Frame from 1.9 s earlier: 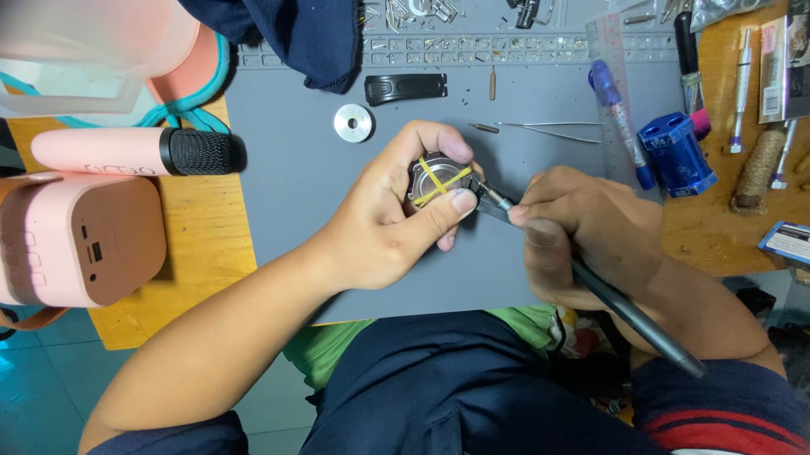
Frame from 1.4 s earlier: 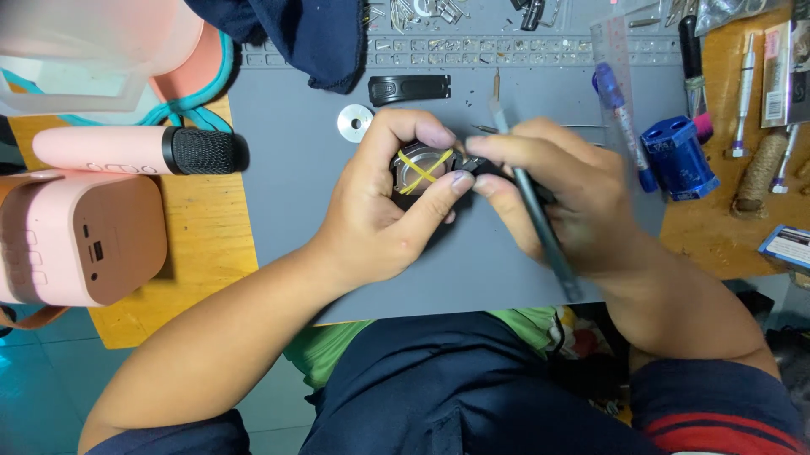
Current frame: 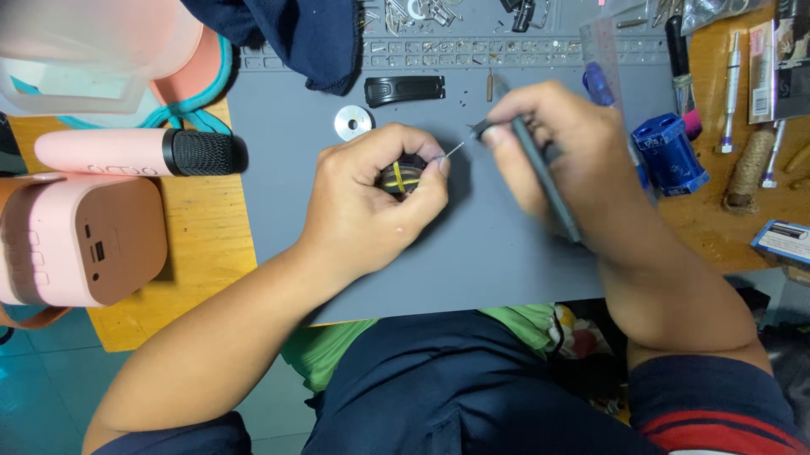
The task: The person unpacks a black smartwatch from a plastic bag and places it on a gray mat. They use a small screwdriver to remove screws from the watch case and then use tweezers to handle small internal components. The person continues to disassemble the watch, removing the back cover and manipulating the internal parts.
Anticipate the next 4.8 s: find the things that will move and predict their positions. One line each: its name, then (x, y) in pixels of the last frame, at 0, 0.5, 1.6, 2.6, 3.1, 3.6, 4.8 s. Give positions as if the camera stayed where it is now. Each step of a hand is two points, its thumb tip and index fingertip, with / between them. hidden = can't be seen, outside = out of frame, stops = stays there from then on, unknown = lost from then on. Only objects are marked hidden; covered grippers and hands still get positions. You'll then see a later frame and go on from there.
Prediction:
black watch case with steel back: (402, 177) (409, 177) (432, 200) hidden hidden hidden (424, 182)
dark gray pen-shaped screwdriver: (542, 171) (497, 179) (582, 184) (570, 144) stops
long black perforated watch strap: (538, 145) hidden (495, 233) (483, 113) (465, 84) (459, 43) (390, 129)
short black watch strap: (405, 88) (405, 88) (405, 88) (448, 107) (436, 86) (434, 79) (350, 131)
yellow rubber band: (400, 181) (406, 181) hidden hidden hidden hidden (423, 183)
left hand: (437, 174)/(434, 169) (441, 179)/(438, 171) (427, 160)/(428, 128) (446, 155)/(442, 155) (443, 153)/(476, 126) (445, 176)/(472, 128) (342, 136)/(309, 109)
right hand: (492, 141)/(497, 123) (467, 160)/(471, 142) (601, 154)/(564, 146) (451, 196)/(484, 205) (454, 200)/(458, 182) (453, 168)/(467, 144) (410, 135)/(392, 116)

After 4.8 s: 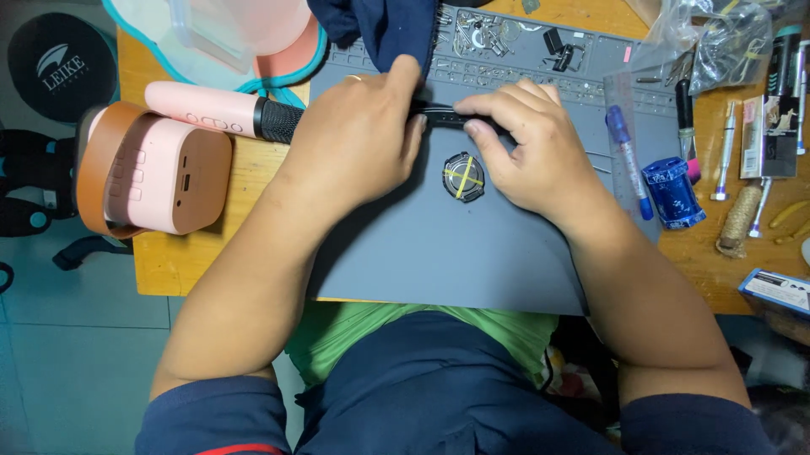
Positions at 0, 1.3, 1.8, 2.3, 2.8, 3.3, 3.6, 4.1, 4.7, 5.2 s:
black watch case with steel back: (463, 177) (463, 177) (463, 177) (463, 177) (463, 177) (516, 133) (506, 128) (515, 123) (516, 135) (516, 141)
long black perforated watch strap: (462, 118) hidden hidden hidden (511, 101) stops
short black watch strap: (433, 112) (444, 98) (448, 96) (475, 110) (460, 93) (442, 74) stops
round silver metal disc: hidden hidden hidden hidden (456, 102) hidden hidden hidden (474, 86) (474, 86)
yellow rubber band: (464, 177) (464, 177) (464, 177) (464, 177) (464, 177) (516, 140) (509, 138) (521, 129) (514, 143) (517, 148)
navy blue cloth: (383, 25) (371, 37) (375, 42) (383, 26) stops
left hand: (417, 121)/(400, 92) (396, 137)/(392, 113) (394, 123)/(370, 95) (467, 120)/(478, 94) (451, 123)/(477, 74) (509, 155)/(531, 74) (506, 152)/(514, 91) (505, 160)/(522, 76) (516, 166)/(539, 106) (512, 170)/(546, 113)
right hand: (473, 127)/(462, 109) (467, 124)/(464, 101) (469, 115)/(474, 96) (473, 122)/(480, 101) (468, 195)/(480, 132) (540, 165)/(556, 106) (546, 135)/(537, 96) (546, 131)/(553, 95) (537, 151)/(553, 138) (537, 156)/(550, 144)

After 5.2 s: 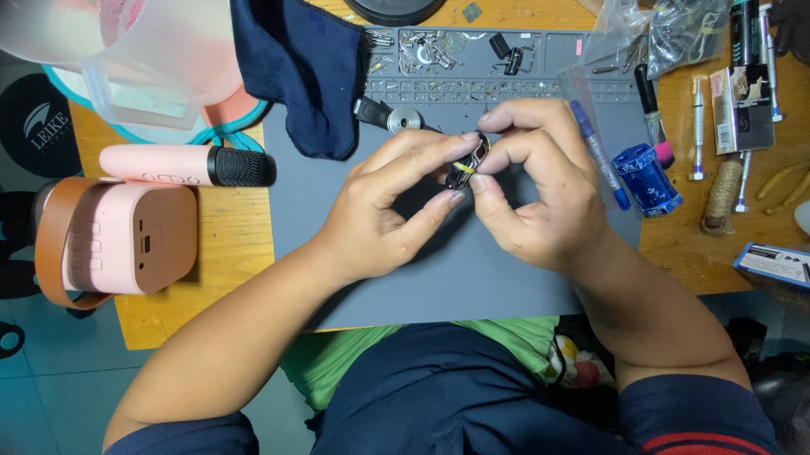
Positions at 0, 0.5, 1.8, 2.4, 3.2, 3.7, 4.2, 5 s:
black watch case with steel back: (467, 161) (447, 139) (442, 143) (460, 181) (459, 194) stops
dark gray pen-shaped screwdriver: hidden hidden (624, 181) (598, 238) (601, 229) (599, 242) (591, 240) (563, 154)
yellow rubber band: (467, 168) (452, 145) (432, 147) (459, 187) (461, 199) (457, 200) stops
left hand: (455, 198)/(473, 142) (434, 180)/(438, 109) (402, 146)/(455, 147) (429, 185)/(476, 170) (427, 182)/(476, 194) (433, 199)/(478, 188) (428, 196)/(474, 190) (437, 189)/(473, 207)
right hand: (478, 180)/(487, 170) (534, 133)/(541, 118) (536, 187)/(528, 162) (493, 225)/(503, 201) (492, 222)/(500, 194) (496, 234)/(502, 210) (490, 230)/(497, 207) (493, 200)/(480, 192)

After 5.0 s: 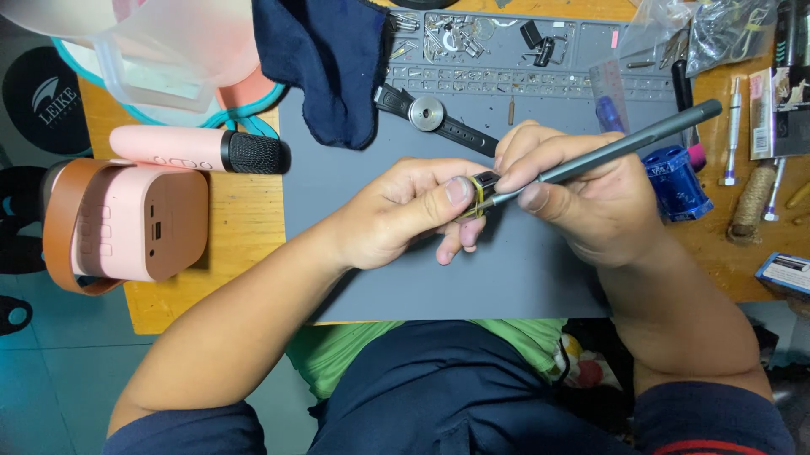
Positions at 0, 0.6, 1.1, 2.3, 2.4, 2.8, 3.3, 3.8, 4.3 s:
black watch case with steel back: (478, 192) (486, 186) (485, 197) (481, 240) (480, 239) (478, 214) (474, 192) (477, 196) (453, 187)
dark gray pen-shaped screwdriver: (600, 155) (604, 137) (580, 120) (548, 127) (543, 126) (551, 115) (551, 105) (566, 106) (590, 165)
yellow rubber band: (478, 196) (485, 187) (489, 199) (489, 235) (488, 233) (501, 222) (498, 206) (487, 200) (449, 186)
left hand: (464, 187)/(499, 206) (480, 204)/(504, 184) (486, 232)/(502, 184) (471, 268)/(504, 237) (468, 264)/(504, 234) (455, 208)/(500, 199) (474, 183)/(499, 183) (465, 159)/(499, 180) (475, 185)/(475, 184)
right hand: (523, 202)/(508, 192) (541, 182)/(519, 185) (543, 162)/(528, 182) (535, 198)/(535, 225) (534, 192)/(533, 221) (539, 179)/(527, 205) (534, 164)/(522, 195) (525, 167)/(520, 191) (501, 187)/(512, 192)

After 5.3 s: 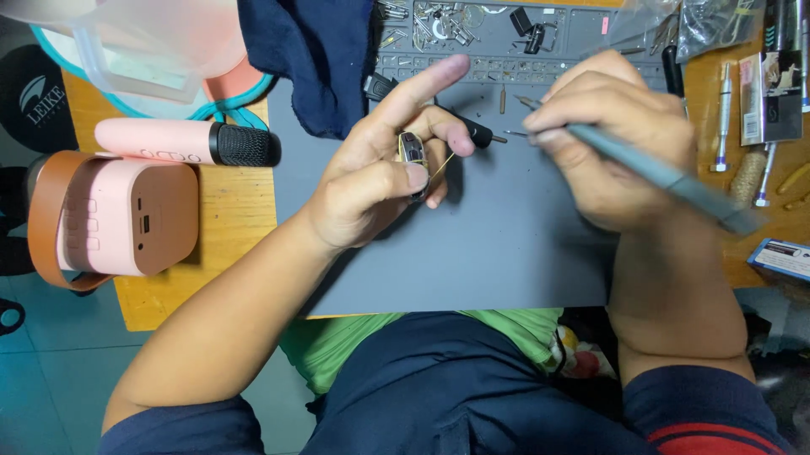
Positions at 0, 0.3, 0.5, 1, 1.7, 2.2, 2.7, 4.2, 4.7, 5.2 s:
black watch case with steel back: (413, 164) (419, 165) (424, 174) (432, 190) (455, 147) (444, 164) (460, 159) (443, 155) (455, 161) (461, 145)
dark gray pen-shaped screwdriver: (642, 164) (511, 224) stops
yellow rubber band: (434, 171) (433, 158) (436, 169) (455, 204) (460, 146) (438, 184) (461, 180) (450, 172) (456, 176) (474, 168)
left hand: (420, 175)/(461, 67) (435, 202)/(449, 48) (440, 211)/(458, 59) (452, 225)/(498, 121) (459, 181)/(477, 109) (451, 143)/(462, 128) (431, 114)/(481, 128) (434, 113)/(463, 144) (441, 142)/(480, 124) (440, 116)/(451, 161)
right hand: (544, 135)/(535, 124) (508, 180)/(481, 158) (490, 181)/(476, 168) (496, 220)/(492, 216) (482, 186)/(480, 181) (461, 220)/(443, 211) (485, 196)/(487, 190) (459, 220)/(453, 207) (478, 191)/(482, 184) (481, 200)/(488, 198)

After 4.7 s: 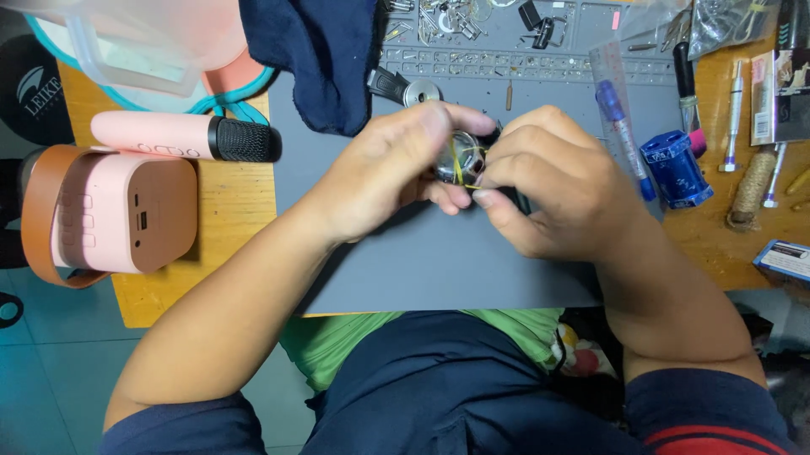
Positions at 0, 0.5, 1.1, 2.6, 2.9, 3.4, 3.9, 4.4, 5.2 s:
black watch case with steel back: (459, 159) (466, 143) (472, 154) (462, 143) (456, 120) (458, 100) (473, 121) (469, 133) (470, 140)
dark gray pen-shaped screwdriver: (519, 196) (519, 196) (519, 196) (519, 196) (519, 196) (562, 168) (548, 161) (553, 165) (552, 167)
yellow rubber band: (461, 174) (480, 167) (490, 138) hidden hidden hidden hidden hidden hidden
left hand: (446, 140)/(486, 121) (445, 113)/(456, 159) (465, 137)/(481, 134) (431, 138)/(462, 100) (444, 153)/(450, 99) (454, 128)/(474, 70) (453, 113)/(498, 89) (449, 118)/(500, 105) (453, 123)/(503, 118)
right hand: (483, 191)/(487, 183) (486, 199)/(494, 197) (482, 170)/(499, 170) unknown

